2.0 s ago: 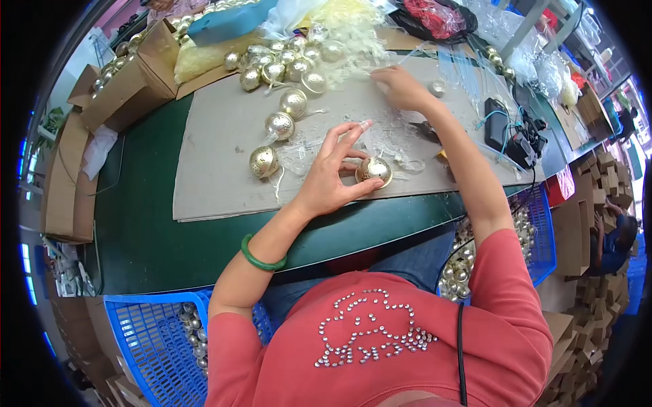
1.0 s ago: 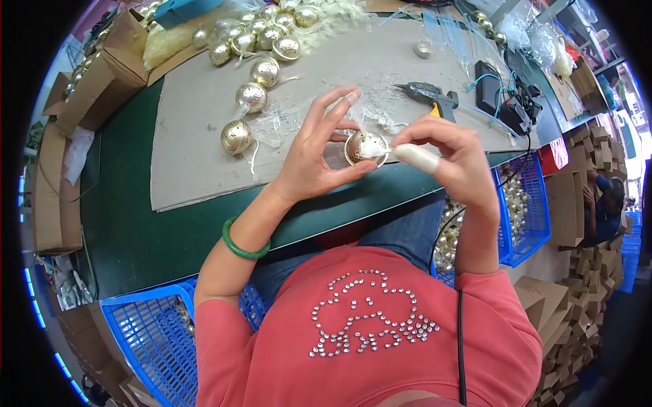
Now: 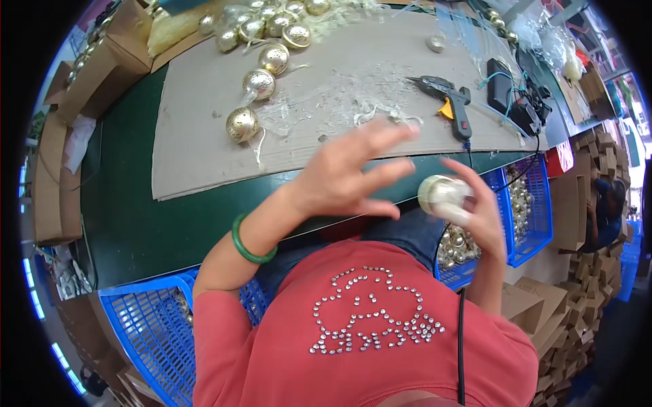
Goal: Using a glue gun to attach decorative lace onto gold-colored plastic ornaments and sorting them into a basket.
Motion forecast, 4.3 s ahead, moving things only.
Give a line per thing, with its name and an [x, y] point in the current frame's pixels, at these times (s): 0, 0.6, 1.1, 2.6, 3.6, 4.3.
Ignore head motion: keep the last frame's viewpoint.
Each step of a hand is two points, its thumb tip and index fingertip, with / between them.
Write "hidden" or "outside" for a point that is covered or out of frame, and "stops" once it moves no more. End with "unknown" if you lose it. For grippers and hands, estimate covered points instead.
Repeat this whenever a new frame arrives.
gold ball ornament: [259, 84] [371, 120] [399, 125] [368, 128] [371, 152] [390, 163]
hot glue gun: [448, 97] [448, 97] [448, 97] [428, 111] [458, 103] [458, 103]
left hand: [392, 216]/[412, 167] [373, 136]/[353, 91] [362, 117]/[372, 95] [381, 145]/[358, 62] [396, 169]/[392, 92] [395, 179]/[389, 92]
right hand: [435, 210]/[442, 164] [380, 152]/[395, 94] [402, 147]/[411, 104] [429, 153]/[447, 117] [365, 34]/[351, 16] [410, 109]/[407, 88]

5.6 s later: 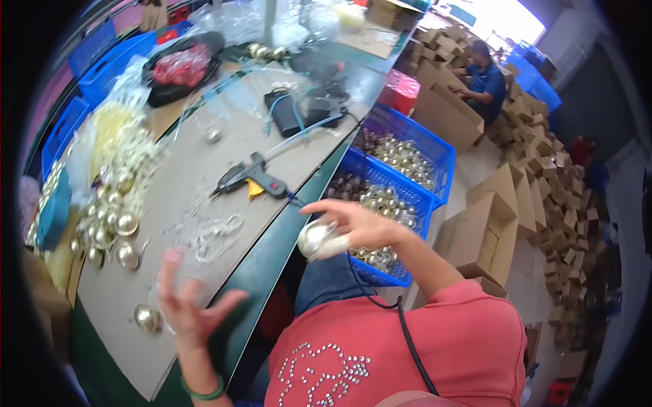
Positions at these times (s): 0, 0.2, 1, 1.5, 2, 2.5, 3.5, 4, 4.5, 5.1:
gold ball ornament: [127, 255] [145, 257] [233, 261] [237, 239] [227, 256] [228, 257] [220, 255] [200, 250] stops
hot glue gun: [250, 176] [250, 176] [250, 176] [250, 176] [252, 174] [238, 184] [244, 174] [215, 210] [197, 236] [196, 225]
left hand: [227, 287]/[196, 274] [143, 241]/[128, 221] [227, 275]/[212, 243] [226, 269]/[232, 262] [235, 273]/[207, 231] [231, 274]/[188, 230] [230, 268]/[179, 225] [212, 259]/[160, 228] stops
right hand: [324, 255]/[304, 213] [384, 212]/[391, 186] [246, 282]/[214, 250] [245, 264]/[229, 217] [259, 191]/[268, 162] [233, 267]/[214, 237] [260, 190]/[273, 152] [257, 217]/[251, 176] [259, 229]/[246, 194] [264, 208]/[253, 175]

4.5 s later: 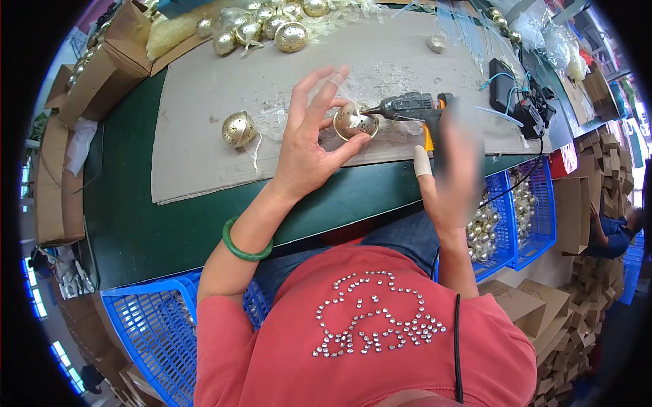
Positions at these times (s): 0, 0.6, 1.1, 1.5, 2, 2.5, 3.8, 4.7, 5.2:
gold ball ornament: [356, 123] [353, 122] [356, 124] [362, 133] [375, 150] [373, 153] [369, 150] hidden hidden
gold ball ornament: [291, 37] [291, 37] [291, 37] [291, 37] [291, 37] [291, 37] [291, 37] [290, 38] [397, 118]
hot glue gun: [420, 110] [428, 101] [447, 100] stops
sheer cream ribbon bow: hidden hidden hidden [368, 61] [378, 80] [394, 95] [378, 146] hidden hidden
left hand: [367, 140]/[346, 69] [367, 137]/[350, 73] [367, 140]/[349, 73] [370, 151]/[343, 71] [379, 169]/[366, 89] [378, 173]/[382, 103] [378, 167]/[381, 109] [294, 47]/[293, 23] [359, 109]/[363, 108]
right hand: [423, 151]/[444, 115] [437, 138]/[454, 105] [372, 35]/[362, 23] [377, 69]/[356, 48] [395, 114]/[367, 80] [405, 97]/[398, 56] [387, 151]/[394, 132] [466, 186]/[488, 160] [385, 148]/[393, 91]

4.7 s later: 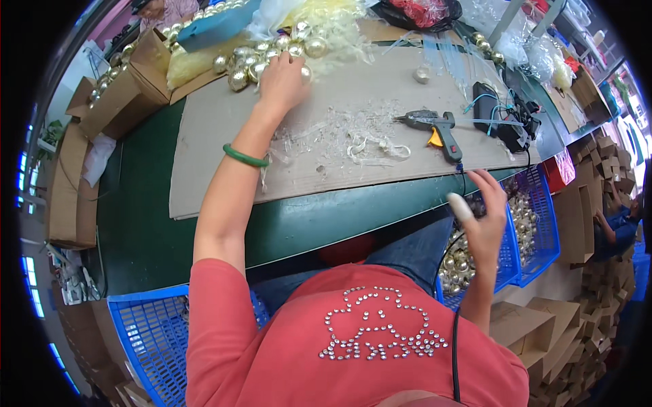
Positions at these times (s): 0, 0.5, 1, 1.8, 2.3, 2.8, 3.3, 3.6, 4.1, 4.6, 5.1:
gold ball ornament: [298, 74] [388, 141] [398, 146] [367, 156] [368, 156] [363, 158] [358, 156] [369, 172] [367, 183] [370, 183] [366, 177]
sheer cream ribbon bow: hidden hidden hidden hidden hidden hidden [369, 97] [387, 118] [388, 133] [394, 125] [375, 175]
left hand: [302, 83]/[301, 61] [356, 135]/[360, 135] [352, 151]/[365, 137] [369, 167]/[349, 104] [373, 168]/[352, 104] [376, 174]/[358, 107] [367, 170]/[352, 102] [372, 191]/[372, 117] [365, 197]/[375, 125] [371, 204]/[378, 128] [380, 196]/[386, 126]
right hand: [455, 199]/[474, 174] [378, 167]/[384, 119] [387, 168]/[403, 128] [425, 160]/[444, 133] [427, 150]/[442, 124] [377, 70]/[373, 59] [386, 115]/[374, 107] [393, 132]/[387, 126] [397, 147]/[401, 139] [408, 138]/[403, 127] [391, 185]/[389, 172]

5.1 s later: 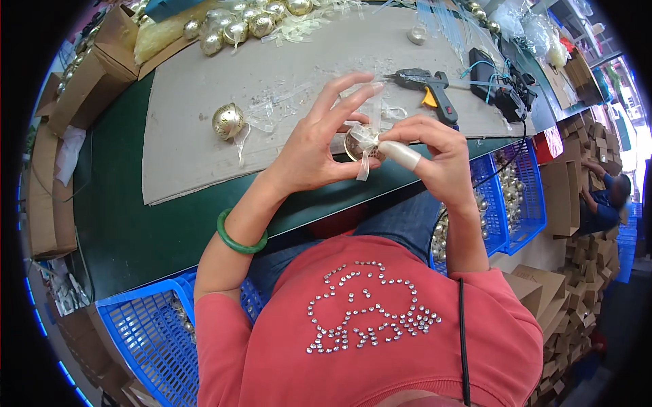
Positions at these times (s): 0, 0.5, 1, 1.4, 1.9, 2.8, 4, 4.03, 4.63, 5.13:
gold ball ornament: [364, 144] [362, 138] [406, 176] hidden hidden hidden hidden hidden hidden hidden
gold ball ornament: [228, 121] [228, 121] [228, 121] [248, 103] [368, 103] [364, 115] [350, 111] [351, 111] [348, 112] [338, 107]
hot glue gun: [429, 86] [429, 86] [429, 86] [429, 86] [429, 86] [426, 85] [413, 95] [413, 95] [429, 85] [429, 85]
sheer cream ribbon bow: [369, 141] [373, 140] [421, 171] hidden hidden hidden hidden hidden hidden hidden
left hand: [375, 165]/[383, 86] [366, 158]/[383, 98] [386, 207]/[406, 138] [252, 124]/[242, 91] [345, 118]/[342, 107] [366, 133]/[363, 64] [368, 127]/[353, 59] [368, 128]/[353, 60] [365, 128]/[354, 65] [358, 122]/[331, 53]
right hand: [387, 153]/[385, 139] [381, 143]/[384, 131] [406, 192]/[416, 134] [491, 186]/[515, 163] [370, 135]/[368, 83] [414, 101]/[442, 86] [420, 129]/[440, 95] [420, 129]/[440, 95] [405, 46]/[407, 29] [360, 27]/[352, 21]

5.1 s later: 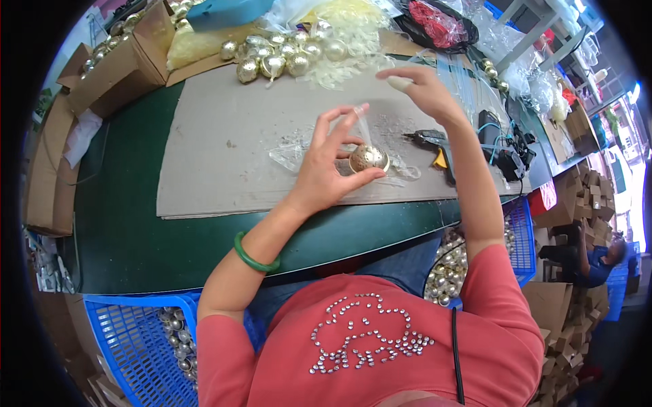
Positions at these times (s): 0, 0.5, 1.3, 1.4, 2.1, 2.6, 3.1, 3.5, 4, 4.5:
gold ball ornament: [369, 161] [383, 176] [382, 180] [382, 181] [380, 181] [390, 187] [439, 229] hidden hidden hidden
gold ball ornament: [298, 64] [298, 64] [298, 64] [298, 64] [298, 64] [298, 64] [298, 64] [294, 59] [343, 111] [346, 137]
sheer cream ribbon bow: [381, 81] [413, 120] [393, 179] [393, 180] [388, 175] [395, 184] [446, 226] hidden hidden hidden
sheer cream ribbon bow: hidden hidden hidden hidden hidden hidden hidden hidden [369, 120] [386, 108]
left hand: [382, 175]/[370, 109] [389, 193]/[384, 119] [391, 202]/[405, 134] [392, 202]/[406, 136] [394, 199]/[403, 137] [397, 206]/[413, 154] [400, 240]/[408, 197] [312, 62]/[309, 40] [341, 119]/[346, 89] [344, 137]/[347, 123]
right hand: [391, 82]/[384, 75] [418, 129]/[405, 119] [407, 184]/[407, 174] [407, 184]/[407, 174] [404, 182]/[408, 164] [398, 192]/[406, 159] [437, 246]/[444, 205] [478, 257]/[490, 238] [419, 182]/[422, 153] [379, 134]/[379, 121]

